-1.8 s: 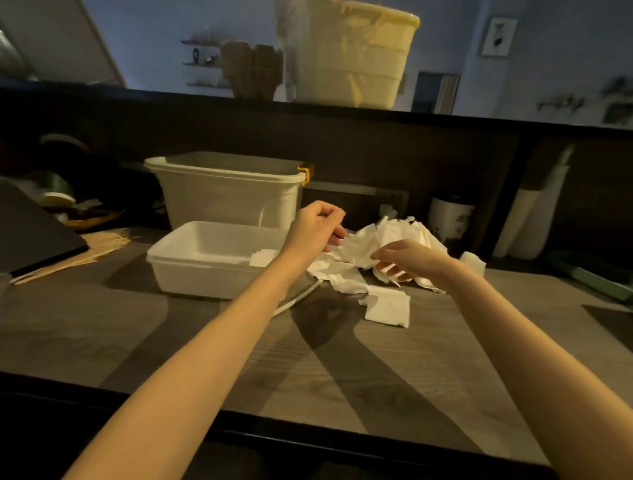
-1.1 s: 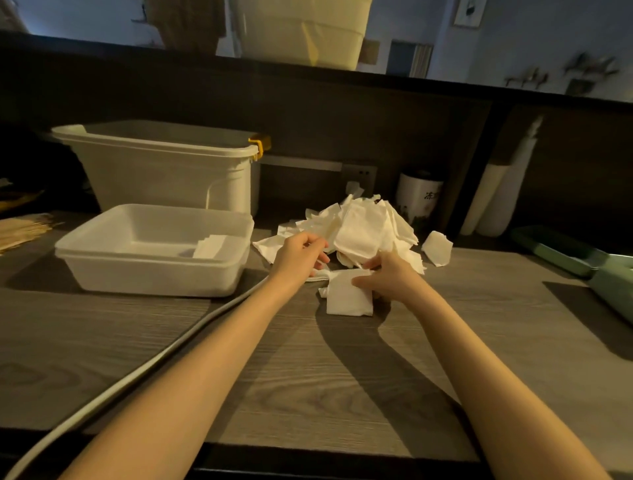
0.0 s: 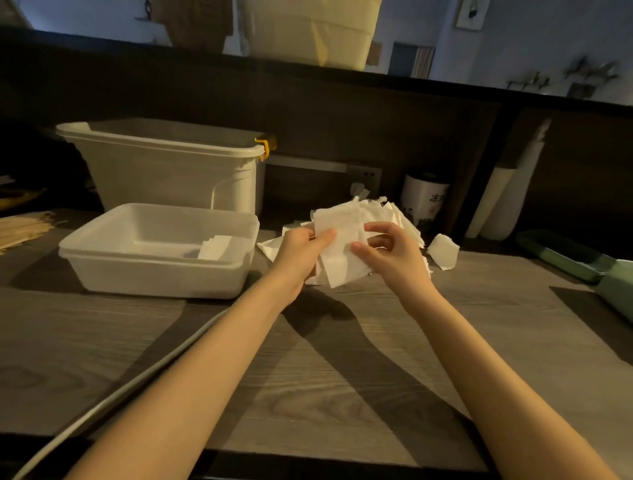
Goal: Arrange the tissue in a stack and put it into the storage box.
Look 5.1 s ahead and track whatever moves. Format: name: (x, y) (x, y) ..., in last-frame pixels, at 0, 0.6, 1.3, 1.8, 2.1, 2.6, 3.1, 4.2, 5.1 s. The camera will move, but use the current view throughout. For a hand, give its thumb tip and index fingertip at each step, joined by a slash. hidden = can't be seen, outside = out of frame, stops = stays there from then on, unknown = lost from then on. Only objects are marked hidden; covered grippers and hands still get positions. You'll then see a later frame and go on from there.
stack of white tissues: (342, 247) (334, 232) (325, 236) (316, 230) (303, 231) (295, 232) (329, 240) (311, 238) (292, 229)
folded white tissue: hidden hidden hidden hidden hidden hidden hidden (368, 225) (340, 230)
left hand: (335, 226)/(332, 221) (313, 214)/(327, 218) (308, 212)/(322, 218) (305, 219)/(308, 218) (293, 221)/(295, 218) (284, 221)/(285, 220) (311, 222)/(320, 226) (305, 229)/(303, 225) (284, 222)/(290, 225)
right hand: (352, 237)/(364, 220) (349, 225)/(352, 217) (342, 229)/(357, 209) (349, 226)/(355, 217) (348, 249)/(356, 225) (360, 235)/(357, 231) (345, 224)/(345, 224) (381, 252)/(375, 231) (370, 219)/(363, 221)

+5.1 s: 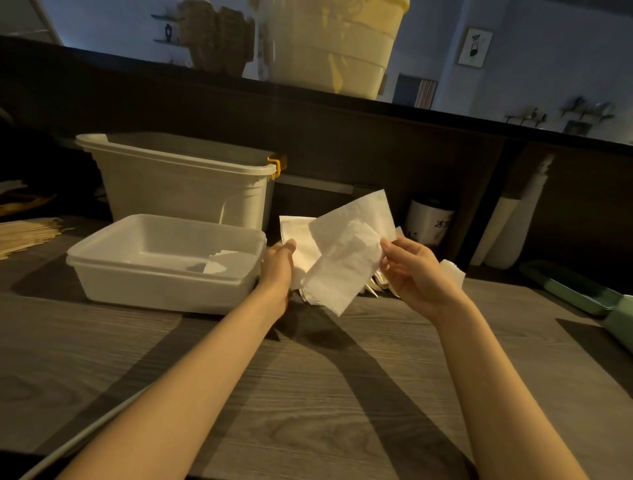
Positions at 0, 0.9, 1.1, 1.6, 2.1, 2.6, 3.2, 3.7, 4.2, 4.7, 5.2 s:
stack of white tissues: (300, 247) (316, 271) (321, 268) (339, 277) (341, 275) (332, 271) (312, 262) (312, 262) (305, 256) (315, 267) (321, 276)
folded white tissue: (348, 251) (354, 270) (359, 251) (344, 271) (354, 265) hidden hidden hidden hidden hidden hidden
bunch of white tissues: hidden hidden hidden hidden hidden hidden (354, 246) (356, 243) (377, 229) (367, 241) (357, 242)
left hand: (292, 240)/(297, 243) (308, 248)/(308, 249) (318, 258)/(319, 252) (328, 252)/(338, 252) (320, 253)/(331, 254) (333, 261)/(327, 253) (309, 252)/(299, 245) (308, 252)/(299, 245) (300, 248)/(294, 237) (309, 230)/(315, 238) (331, 249)/(326, 249)
right hand: (379, 242)/(372, 244) (359, 261)/(361, 262) (367, 244)/(362, 242) (356, 254)/(365, 256) (370, 242)/(365, 246) (369, 246)/(368, 244) (357, 247)/(365, 220) (379, 231)/(376, 221) (392, 226)/(395, 222) (378, 234)/(381, 230) (368, 227)/(364, 234)

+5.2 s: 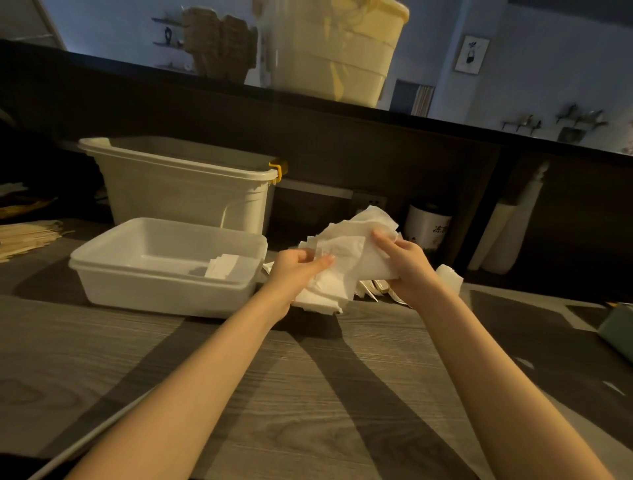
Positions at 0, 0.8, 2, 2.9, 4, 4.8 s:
stack of white tissues: (322, 281) (314, 267) (317, 267) (324, 292) (328, 290) (326, 278)
bunch of white tissues: (358, 247) (374, 225) (360, 253) (353, 279) (362, 285) (369, 249)
left hand: (332, 255)/(327, 254) (306, 241)/(298, 248) (309, 248)/(305, 251) (322, 264)/(323, 266) (342, 261)/(340, 270) (320, 248)/(324, 253)
right hand: (369, 233)/(365, 239) (383, 222)/(383, 225) (377, 228)/(381, 209) (350, 238)/(351, 220) (348, 256)/(351, 249) (374, 225)/(371, 229)

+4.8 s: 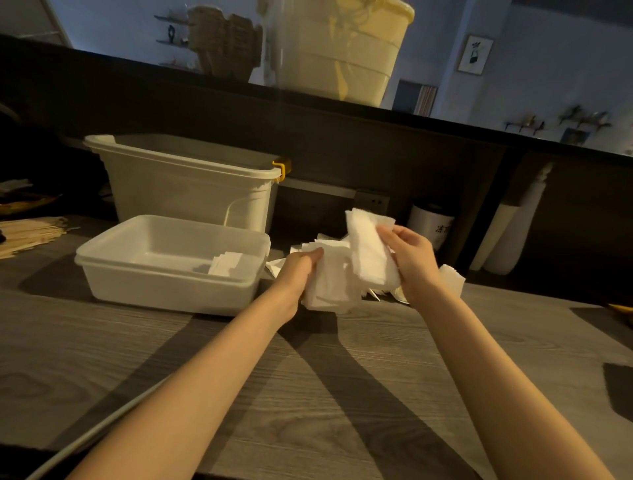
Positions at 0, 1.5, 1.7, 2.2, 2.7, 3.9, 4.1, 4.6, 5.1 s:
stack of white tissues: (329, 277) (341, 268) (342, 270) (330, 260) (330, 257) (309, 249) (307, 245) (308, 258) (349, 322)
bunch of white tissues: (372, 248) (347, 264) hidden hidden hidden hidden hidden hidden hidden
long white tissue: hidden hidden hidden hidden hidden (324, 290) (342, 275) (369, 276) (366, 277)
left hand: (323, 247)/(327, 252) (314, 225)/(342, 240) (353, 256)/(341, 250) (336, 242)/(316, 246) (328, 239)/(316, 244) (300, 228)/(296, 229) (298, 225)/(294, 225) (302, 236)/(292, 240) (360, 274)/(370, 283)
right hand: (378, 225)/(374, 229) (357, 241)/(356, 241) (355, 244)/(358, 248) (328, 272)/(334, 256) (335, 267)/(343, 255) (348, 277)/(349, 278) (377, 257)/(373, 266) (395, 232)/(386, 226) (389, 213)/(381, 212)

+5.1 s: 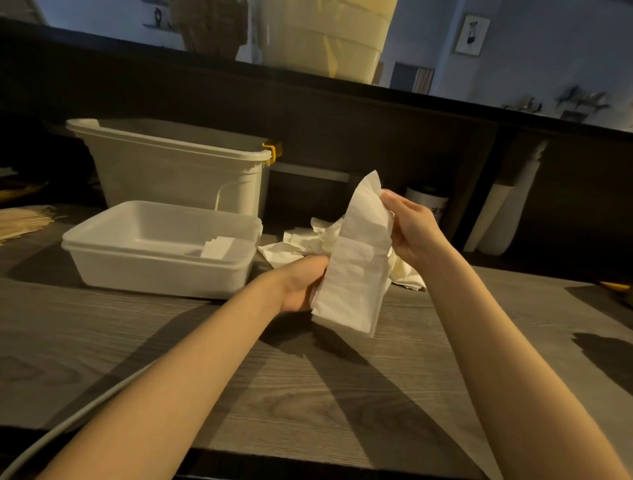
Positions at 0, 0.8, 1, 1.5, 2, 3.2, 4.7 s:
stack of white tissues: (341, 302) (333, 259) (331, 250) (337, 257) (338, 251) (357, 265) (341, 248)
left hand: (352, 254)/(362, 263) (320, 234)/(331, 247) (324, 233)/(330, 241) (339, 245)/(336, 242) (342, 239)/(346, 243) (357, 282)/(355, 265) (345, 230)/(335, 230)
right hand: (380, 193)/(373, 192) (372, 196)/(355, 202) (347, 220)/(339, 220) (337, 242)/(352, 214) (337, 259)/(357, 237) (376, 239)/(383, 221) (427, 249)/(421, 248)

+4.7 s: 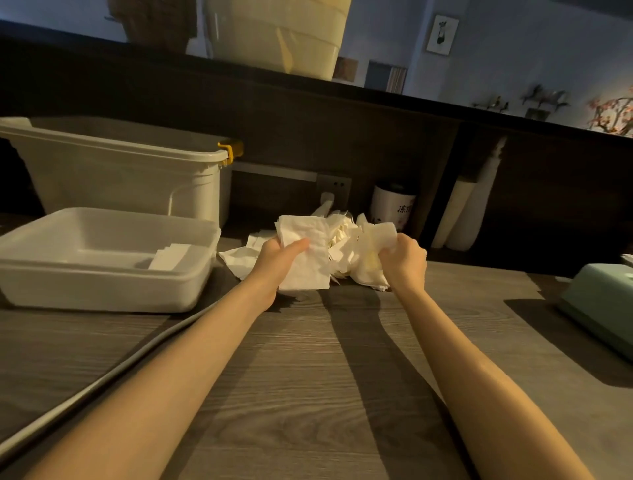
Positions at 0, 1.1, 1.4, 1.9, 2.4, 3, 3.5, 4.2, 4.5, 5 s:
stack of white tissues: (304, 252) (306, 253) (301, 252) (319, 267) (324, 252) (324, 264) (329, 261) (330, 278) (334, 270) (337, 270)
creased white tissue: (374, 247) (339, 248) (346, 251) (343, 238) (339, 252) hidden hidden hidden hidden hidden
left hand: (307, 233)/(297, 233) (297, 241)/(307, 244) (295, 245)/(296, 242) (307, 247)/(323, 254) (294, 217)/(324, 233) (301, 224)/(327, 242) (335, 256)/(320, 246) (339, 265)/(334, 258) (319, 245)/(332, 253) (319, 245)/(326, 255)
right hand: (393, 249)/(388, 248) (340, 245)/(341, 242) (351, 254)/(359, 244) (344, 232)/(344, 224) (339, 252)/(355, 236) (322, 251)/(336, 225) (335, 248)/(355, 230) (343, 241)/(344, 239) (357, 227)/(358, 224) (346, 234)/(341, 226)

